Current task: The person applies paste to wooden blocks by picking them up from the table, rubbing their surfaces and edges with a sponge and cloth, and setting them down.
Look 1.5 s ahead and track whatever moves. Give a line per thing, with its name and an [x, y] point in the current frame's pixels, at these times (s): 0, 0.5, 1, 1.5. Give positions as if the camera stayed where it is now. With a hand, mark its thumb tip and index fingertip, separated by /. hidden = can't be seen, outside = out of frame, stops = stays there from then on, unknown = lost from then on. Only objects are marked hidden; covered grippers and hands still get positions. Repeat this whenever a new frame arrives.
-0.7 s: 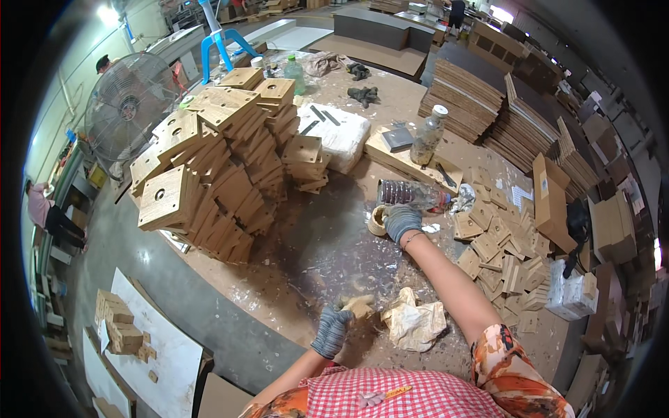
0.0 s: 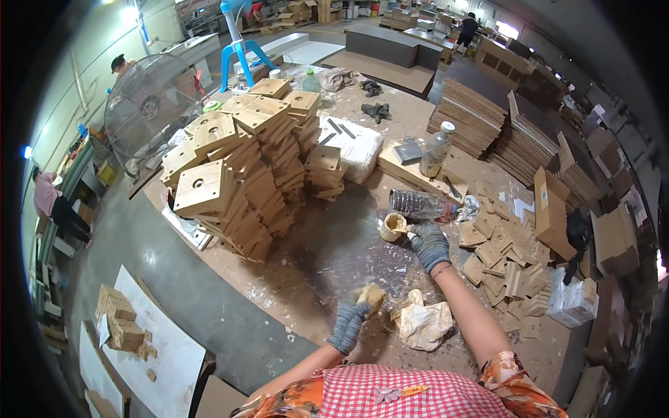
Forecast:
small wooden block: [370, 298] [374, 295] [395, 295] [412, 306]
paste-covered applicator stick: [403, 232] [412, 261] [415, 293] [434, 310]
left hand: [369, 302]/[371, 292] [375, 301]/[376, 285] [399, 311]/[399, 285] [416, 322]/[416, 295]
right hand: [412, 237]/[411, 228] [424, 264]/[416, 264] [430, 307]/[426, 301] [442, 328]/[444, 317]

